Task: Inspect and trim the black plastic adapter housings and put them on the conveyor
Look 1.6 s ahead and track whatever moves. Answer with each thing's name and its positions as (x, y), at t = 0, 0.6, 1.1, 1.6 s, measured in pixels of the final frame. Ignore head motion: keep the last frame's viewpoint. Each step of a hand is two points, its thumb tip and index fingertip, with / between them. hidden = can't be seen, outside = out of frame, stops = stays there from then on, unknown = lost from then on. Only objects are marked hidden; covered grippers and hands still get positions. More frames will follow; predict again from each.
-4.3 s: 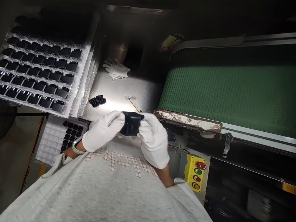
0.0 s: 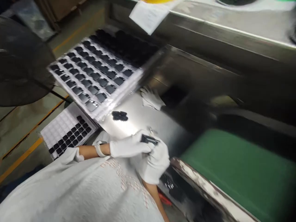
black plastic adapter housing: (148, 141) (147, 148) (137, 139) (133, 135)
left hand: (148, 145)/(149, 143) (148, 158)/(148, 148) (113, 124)/(113, 121) (90, 109)/(97, 106)
right hand: (147, 143)/(145, 138) (161, 147)/(150, 141) unknown

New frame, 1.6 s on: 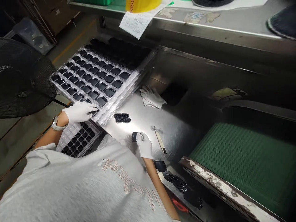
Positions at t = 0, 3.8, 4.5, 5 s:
black plastic adapter housing: (136, 137) (146, 138) (137, 137) (136, 134)
black plastic adapter housing: (117, 84) (117, 84) (119, 81) (146, 93)
left hand: (91, 114)/(98, 111) (119, 87)/(123, 86) (119, 86)/(119, 85) (143, 94)/(148, 90)
right hand: (138, 133)/(136, 134) (145, 133)/(143, 133) (139, 136)/(137, 134) (136, 132)/(135, 132)

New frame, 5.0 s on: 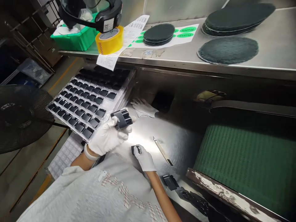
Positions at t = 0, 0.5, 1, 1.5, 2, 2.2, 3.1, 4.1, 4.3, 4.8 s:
black plastic adapter housing: (136, 150) (135, 153) (134, 153) (135, 154) (135, 153) (136, 152) (135, 151) (147, 152) (149, 157) (156, 163)
black plastic adapter housing: (122, 119) (128, 134) (105, 101) (106, 104) stops
left hand: (120, 120)/(124, 115) (122, 127)/(131, 122) (104, 107)/(107, 95) (100, 106)/(104, 106) (111, 101)/(113, 95) (112, 101)/(113, 95) unknown
right hand: (135, 148)/(135, 148) (134, 152)/(134, 151) (134, 151)/(133, 151) (135, 152)/(134, 151) (134, 151)/(133, 150) (136, 150)/(135, 149) (134, 149)/(133, 148) (152, 144)/(144, 143) (155, 149)/(148, 145) (166, 154)/(154, 150)

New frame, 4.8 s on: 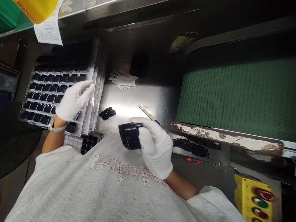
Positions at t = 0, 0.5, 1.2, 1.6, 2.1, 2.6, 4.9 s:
black plastic adapter housing: (131, 136) (128, 142) (130, 156) (128, 152) (127, 156) (129, 159) (190, 103)
left hand: (93, 89)/(94, 81) (127, 124)/(118, 133) (126, 144)/(119, 147) (123, 134)/(116, 142) (121, 137)/(118, 148) (120, 137)/(121, 149) (190, 123)/(175, 120)
right hand: (138, 124)/(128, 123) (131, 128)/(123, 127) (130, 141)/(123, 142) (129, 141)/(122, 140) (127, 143)/(120, 143) (131, 148)/(126, 145) unknown

